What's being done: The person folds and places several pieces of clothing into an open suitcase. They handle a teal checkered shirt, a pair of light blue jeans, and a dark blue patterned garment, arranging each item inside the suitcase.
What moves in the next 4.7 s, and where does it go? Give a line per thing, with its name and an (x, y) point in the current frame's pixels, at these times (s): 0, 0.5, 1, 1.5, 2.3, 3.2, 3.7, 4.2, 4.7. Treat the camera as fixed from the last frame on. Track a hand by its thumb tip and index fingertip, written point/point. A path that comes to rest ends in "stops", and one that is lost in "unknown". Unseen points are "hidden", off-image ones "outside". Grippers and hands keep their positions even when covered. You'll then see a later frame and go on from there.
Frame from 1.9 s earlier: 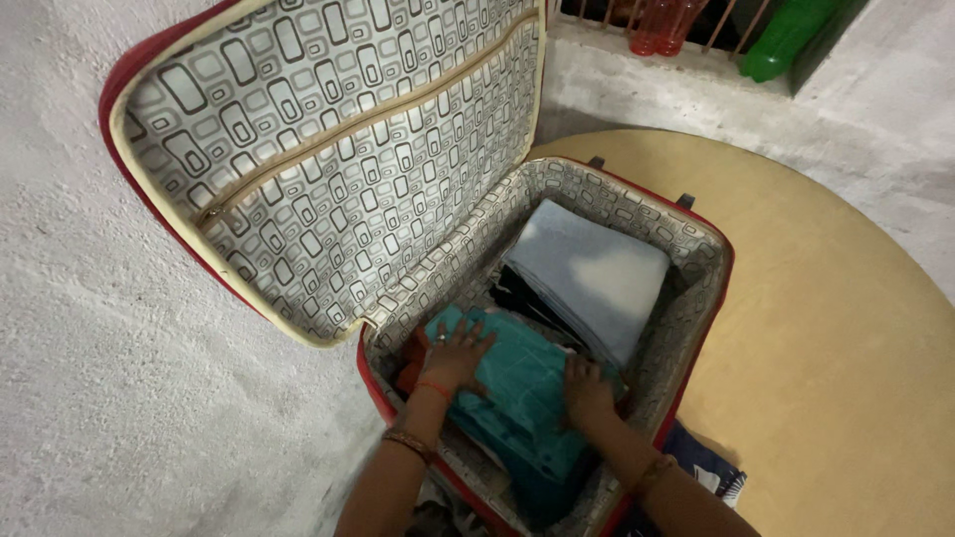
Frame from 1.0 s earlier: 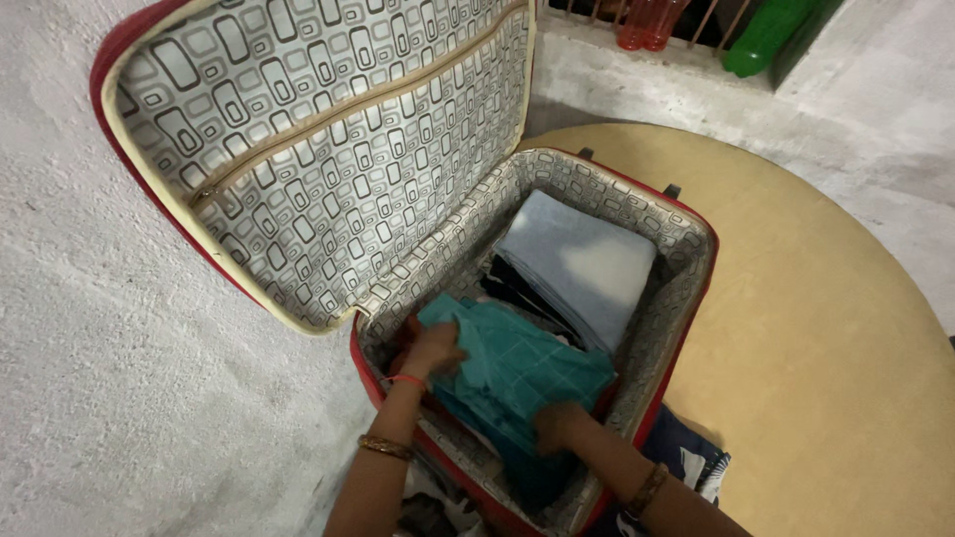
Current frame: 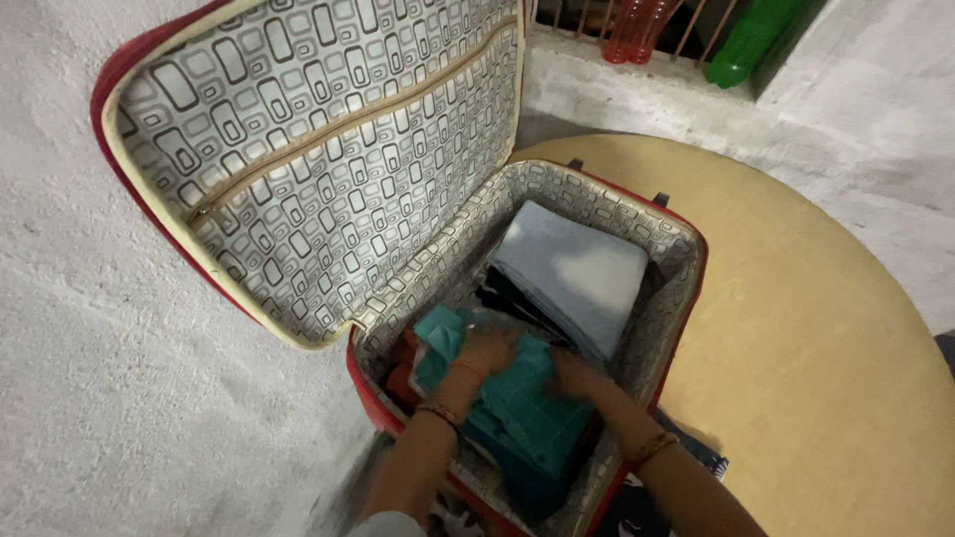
left hand: (509, 348)/(513, 333) (514, 346)/(497, 326) (515, 350)/(490, 324) (514, 348)/(490, 322) (512, 351)/(488, 324) (419, 363)/(438, 326) (420, 350)/(417, 328) (414, 340)/(404, 336) (418, 345)/(411, 336)
right hand: (540, 388)/(548, 347) (536, 413)/(560, 361) (553, 407)/(577, 377) (515, 344)/(534, 332) (523, 348)/(546, 349) (510, 489)/(520, 475) (487, 497)/(496, 482) (474, 502)/(483, 485) (471, 499)/(479, 484)

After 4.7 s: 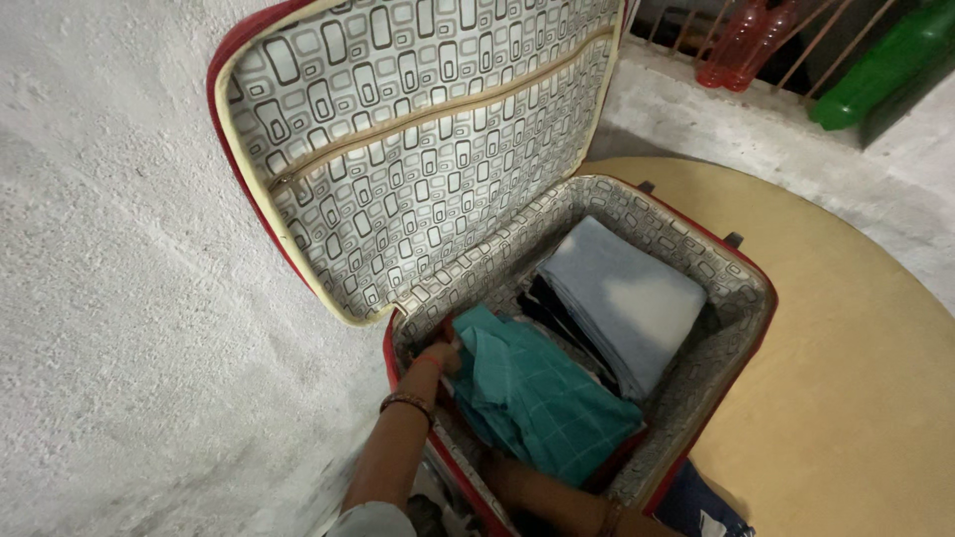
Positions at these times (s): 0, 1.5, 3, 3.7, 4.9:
left hand: (455, 337)/(450, 326) (495, 400)/(504, 338) (575, 473)/(574, 423) (591, 487)/(596, 432) outside/(713, 522)
right hand: (479, 499)/(489, 486) (558, 479)/(569, 477) (590, 445)/(596, 406) (594, 458)/(600, 416) outside/(732, 524)

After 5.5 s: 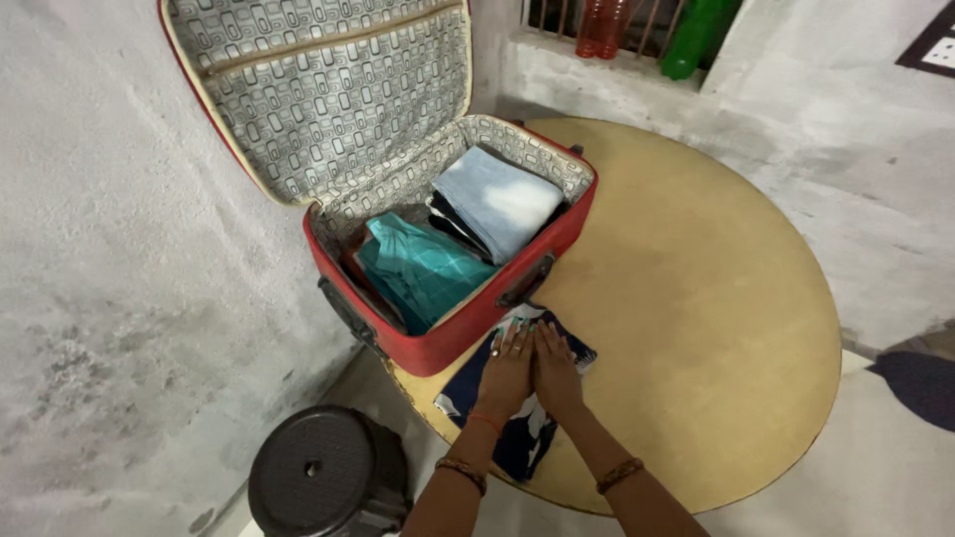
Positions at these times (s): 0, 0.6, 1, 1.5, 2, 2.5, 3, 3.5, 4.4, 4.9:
dark blue and white patterned garment: (522, 412) (522, 412) (522, 412) (519, 385) (519, 392) (519, 391) (536, 388) (548, 383) (551, 386) (552, 390)
left hand: (529, 370)/(529, 331) (518, 384)/(523, 352) (519, 396)/(523, 364) (520, 396)/(520, 366) (485, 391)/(465, 364) (467, 401)/(457, 376) (487, 405)/(482, 402) (518, 394)/(509, 396) (509, 396)/(503, 358) (514, 393)/(513, 364)
right hand: (536, 359)/(538, 328) (533, 375)/(529, 347) (534, 389)/(531, 361) (532, 400)/(535, 366) (552, 383)/(574, 356) (553, 387)/(581, 356) (573, 365)/(568, 344) (571, 379)/(577, 346) (571, 385)/(592, 384) (576, 393)/(583, 370)

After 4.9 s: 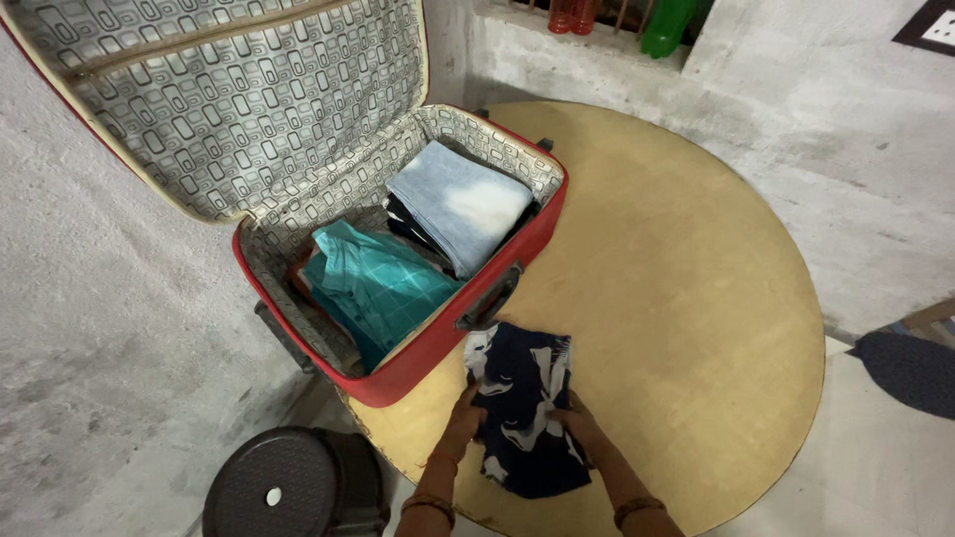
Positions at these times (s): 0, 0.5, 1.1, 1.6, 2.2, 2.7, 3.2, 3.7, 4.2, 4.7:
dark blue and white patterned garment: (524, 409) (523, 407) (533, 405) (537, 404) (539, 409) (528, 409) (505, 410) (479, 408) (455, 409) (424, 414)
left hand: (483, 415)/(482, 381) (484, 410)/(478, 366) (488, 399)/(484, 345) (482, 396)/(479, 332) (484, 405)/(478, 332) (477, 409)/(464, 336) (451, 411)/(440, 331) (423, 409)/(419, 326) (401, 403)/(401, 323) (371, 406)/(377, 321)
right hand: (548, 414)/(556, 385) (552, 413)/(555, 366) (564, 399)/(569, 349) (574, 393)/(580, 336) (575, 394)/(577, 332) (562, 396)/(562, 331) (544, 394)/(546, 330) (523, 393)/(527, 326) (498, 397)/(509, 329) (470, 402)/(485, 333)

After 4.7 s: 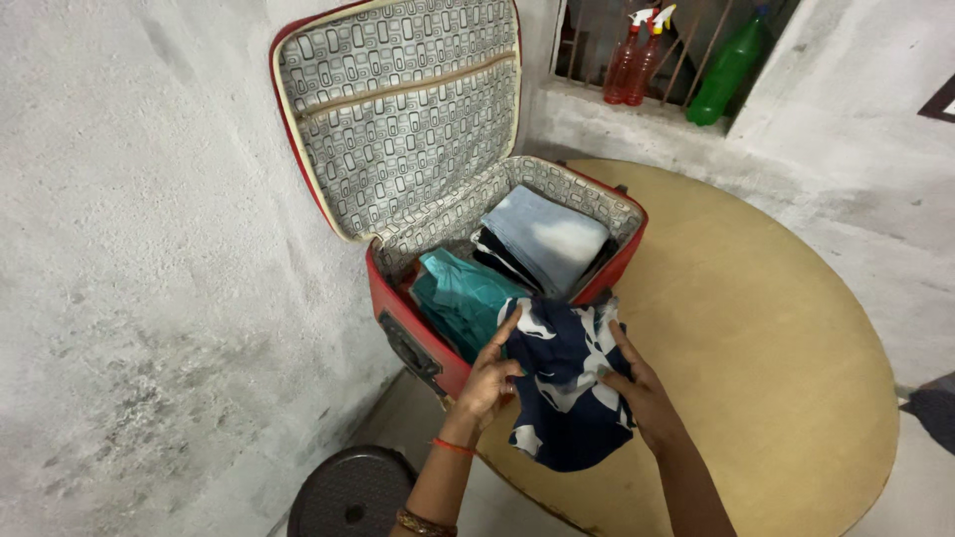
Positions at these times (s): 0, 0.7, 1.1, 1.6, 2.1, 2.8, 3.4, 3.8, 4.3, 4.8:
dark blue and white patterned garment: (567, 382) (561, 374) (559, 357) (556, 343) (556, 339) (562, 334) (554, 321) (548, 312) (544, 307) (533, 302)
left hand: (519, 376)/(519, 307) (512, 368)/(514, 301) (510, 353)/(508, 289) (509, 342)/(506, 280) (511, 337)/(505, 277) (518, 331)/(513, 271) (510, 314)/(510, 256) (505, 302)/(510, 247) (501, 294)/(509, 240) (494, 288)/(505, 236)
right hand: (601, 376)/(609, 321) (594, 366)/(602, 313) (592, 349)/(595, 298) (588, 332)/(588, 284) (586, 326)/(584, 279) (592, 322)/(590, 275) (582, 308)/(588, 264) (578, 301)/(587, 256) (574, 300)/(585, 255) (564, 299)/(577, 255)

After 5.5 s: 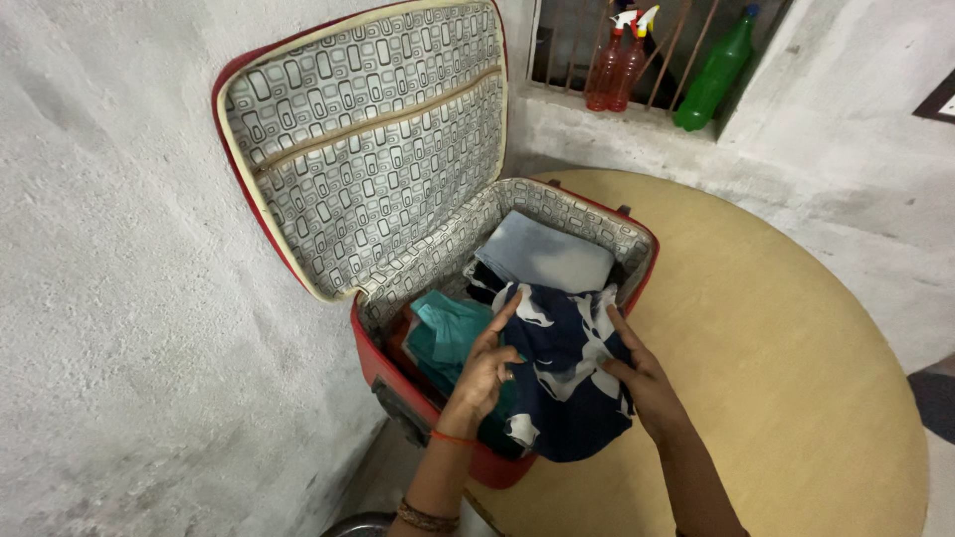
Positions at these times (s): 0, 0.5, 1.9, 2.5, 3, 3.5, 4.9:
dark blue and white patterned garment: (566, 371) (561, 368) (557, 366) (541, 364) (536, 358) (519, 347) (470, 330)
left hand: (519, 360)/(521, 294) (514, 360)/(511, 295) (510, 364)/(499, 300) (492, 365)/(481, 302) (485, 356)/(474, 295) (467, 348)/(455, 291) (427, 335)/(413, 290)
right hand: (600, 362)/(608, 307) (595, 355)/(596, 301) (588, 346)/(584, 296) (572, 344)/(570, 293) (568, 337)/(569, 291) (552, 330)/(552, 281) (498, 305)/(494, 273)

